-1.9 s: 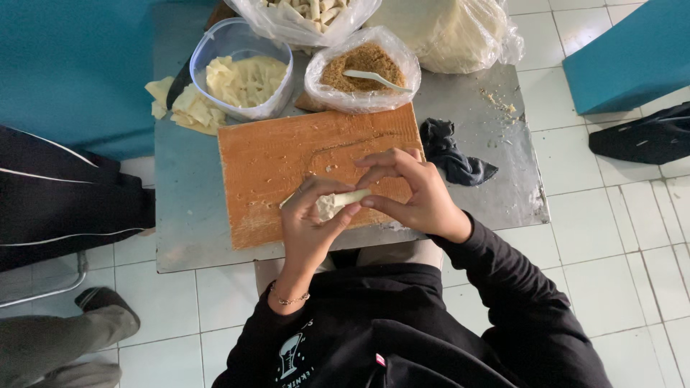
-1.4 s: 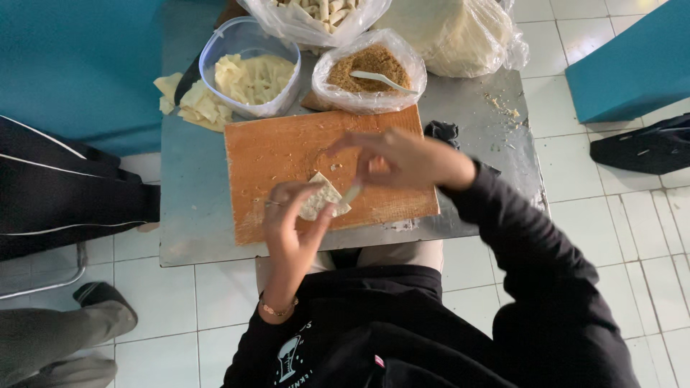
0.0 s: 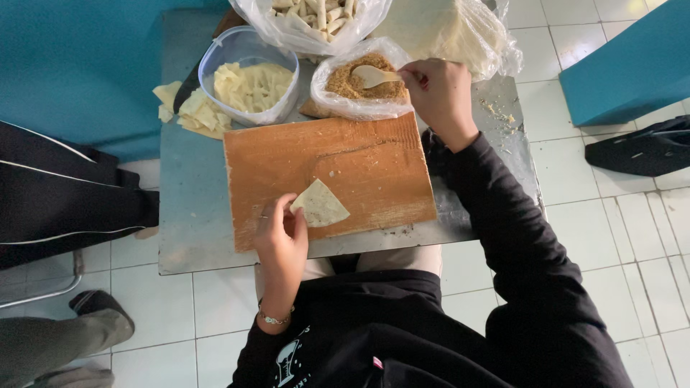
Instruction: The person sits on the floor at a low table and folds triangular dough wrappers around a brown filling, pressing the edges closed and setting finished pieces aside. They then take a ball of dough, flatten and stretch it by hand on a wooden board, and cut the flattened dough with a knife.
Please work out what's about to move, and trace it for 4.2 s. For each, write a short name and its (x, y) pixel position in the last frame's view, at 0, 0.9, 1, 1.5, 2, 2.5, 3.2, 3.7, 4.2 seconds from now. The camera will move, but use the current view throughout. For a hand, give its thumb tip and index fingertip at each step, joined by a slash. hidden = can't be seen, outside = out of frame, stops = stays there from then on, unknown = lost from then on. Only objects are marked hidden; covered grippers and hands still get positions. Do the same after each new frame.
white plastic spoon: (382, 77) (387, 75) (391, 77) (355, 183) (337, 199) (336, 205) (379, 76) (394, 77) (356, 187)
left hand: (299, 210)/(293, 197) (296, 212)/(287, 199) (296, 213)/(288, 199) (301, 214)/(295, 202) (313, 219)/(302, 204) (309, 214)/(306, 201) (306, 214)/(306, 205) (311, 212)/(305, 211) (301, 212)/(303, 201)
right hand: (406, 71)/(405, 71) (420, 73)/(417, 71) (425, 75)/(422, 72) (388, 176)/(385, 170) (379, 210)/(361, 200) (385, 221)/(362, 208) (401, 73)/(398, 73) (431, 75)/(426, 72) (386, 178)/(383, 174)

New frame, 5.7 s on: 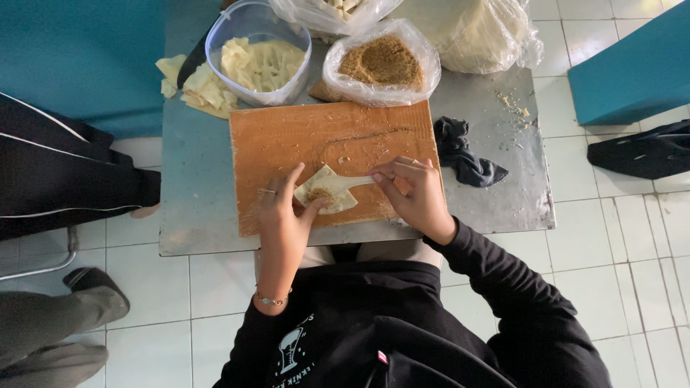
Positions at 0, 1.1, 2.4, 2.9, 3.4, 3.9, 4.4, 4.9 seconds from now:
white plastic spoon: (351, 182) (343, 185) (406, 63) (390, 73) stops
left hand: (326, 201)/(302, 164) (309, 197)/(307, 194) (302, 198)/(293, 185) (311, 195)/(296, 177) (304, 193)/(298, 174) (303, 193)/(295, 174) (306, 194)/(301, 173) (320, 189)/(320, 171)
right hand: (377, 176)/(372, 173) (377, 192)/(372, 185) (442, 88)/(436, 74) (342, 227)/(342, 214) (320, 246)/(313, 216) (354, 233)/(354, 207) (348, 207)/(357, 192) (353, 207)/(362, 193)

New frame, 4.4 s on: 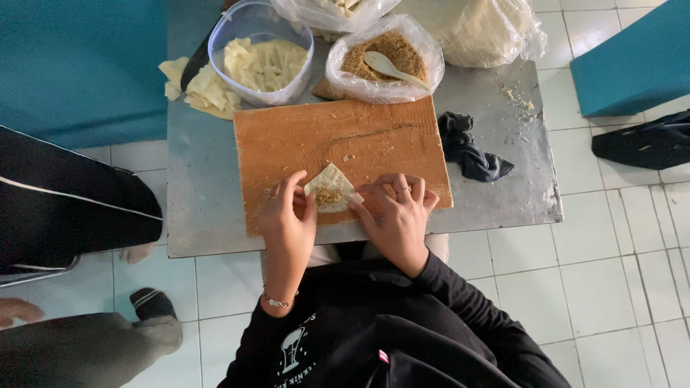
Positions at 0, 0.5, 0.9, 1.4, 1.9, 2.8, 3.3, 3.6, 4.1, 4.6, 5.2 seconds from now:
left hand: (309, 195)/(303, 174) (323, 189)/(322, 171) (322, 197)/(329, 179) (322, 217)/(334, 191) (315, 210)/(339, 190) (312, 200)/(326, 192) (321, 193)/(319, 186) (321, 201)/(320, 193) (313, 205)/(316, 194) (319, 204)/(319, 191) (322, 196)/(320, 188)
right hand: (351, 207)/(360, 191) (356, 207)/(365, 192) (355, 206)/(363, 200) (344, 199)/(356, 172) (339, 204)/(336, 157) (337, 200)/(330, 184) (334, 200)/(333, 194) (341, 210)/(332, 195) (338, 209)/(332, 196) (333, 205)/(333, 195) (331, 199)/(335, 194)

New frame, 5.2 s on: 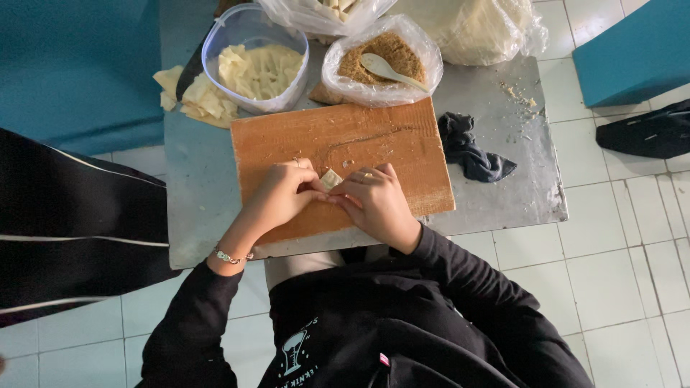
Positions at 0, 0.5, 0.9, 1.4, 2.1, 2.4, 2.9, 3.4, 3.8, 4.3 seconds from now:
left hand: (323, 198)/(320, 190) (314, 192)/(320, 188) (312, 197)/(320, 192) (312, 199)/(322, 188) (320, 194)/(318, 187) (321, 190)/(329, 177) (323, 188)/(324, 178) (325, 181)/(322, 173) (328, 180)/(324, 175) (323, 175)/(320, 171)
right hand: (332, 201)/(336, 195) (335, 196)/(333, 191) (335, 204)/(335, 191) (336, 200)/(332, 190) (335, 195)/(332, 183) (336, 195)/(334, 181) (337, 190)/(334, 178) (335, 188)/(333, 175) (340, 186)/(333, 176) (344, 181)/(331, 169)

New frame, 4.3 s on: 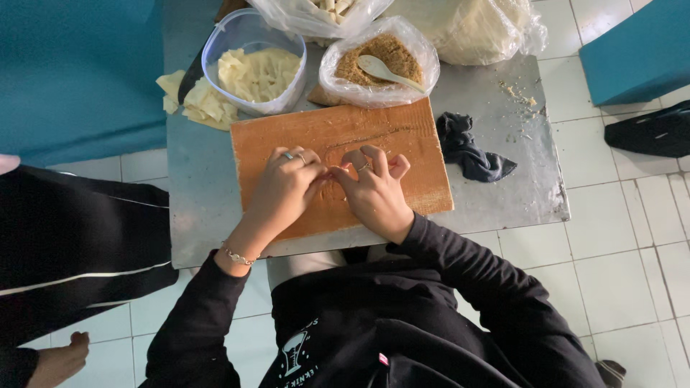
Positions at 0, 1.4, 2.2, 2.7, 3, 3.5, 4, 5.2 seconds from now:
triangular dough wrapper: (329, 172) (327, 160) (332, 151) hidden hidden hidden hidden hidden
left hand: (325, 177)/(322, 173) (322, 173)/(327, 151) (306, 170)/(299, 149) (278, 152)/(269, 156) (345, 179)/(341, 143) (399, 206)/(371, 142) (345, 172)/(340, 156) (396, 218)/(386, 176)
right hand: (345, 183)/(333, 172) (345, 167)/(338, 153) (342, 141)/(333, 132) (383, 99)/(380, 93) (361, 161)/(360, 153) (402, 134)/(352, 128) (368, 160)/(355, 151) (500, 41)/(520, 12)

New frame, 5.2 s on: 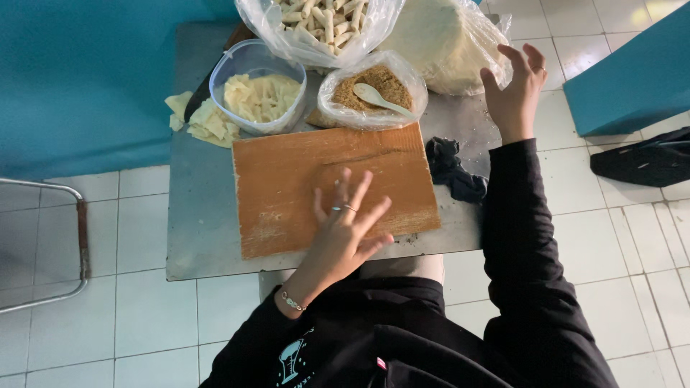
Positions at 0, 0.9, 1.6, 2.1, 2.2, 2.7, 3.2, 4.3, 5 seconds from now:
plastic bag of dough sheets: (447, 46) (445, 45) (457, 50) (460, 46) (459, 49) (482, 61) (488, 61) (475, 62) (483, 58)
left hand: (389, 237)/(379, 196) (387, 219)/(399, 215) (426, 165)/(436, 161) (461, 108)/(473, 86) (482, 115)/(494, 107) (445, 126)/(446, 126) (432, 125)/(434, 124) (427, 129)/(438, 123) (444, 124)/(457, 105)
right hand: (486, 76)/(503, 50) (497, 35)/(490, 59) (533, 47)/(517, 26) (505, 44)/(495, 31) (502, 40)/(490, 39) (496, 60)/(501, 17) (453, 119)/(464, 77) (461, 95)/(465, 81) (461, 104)/(456, 81)

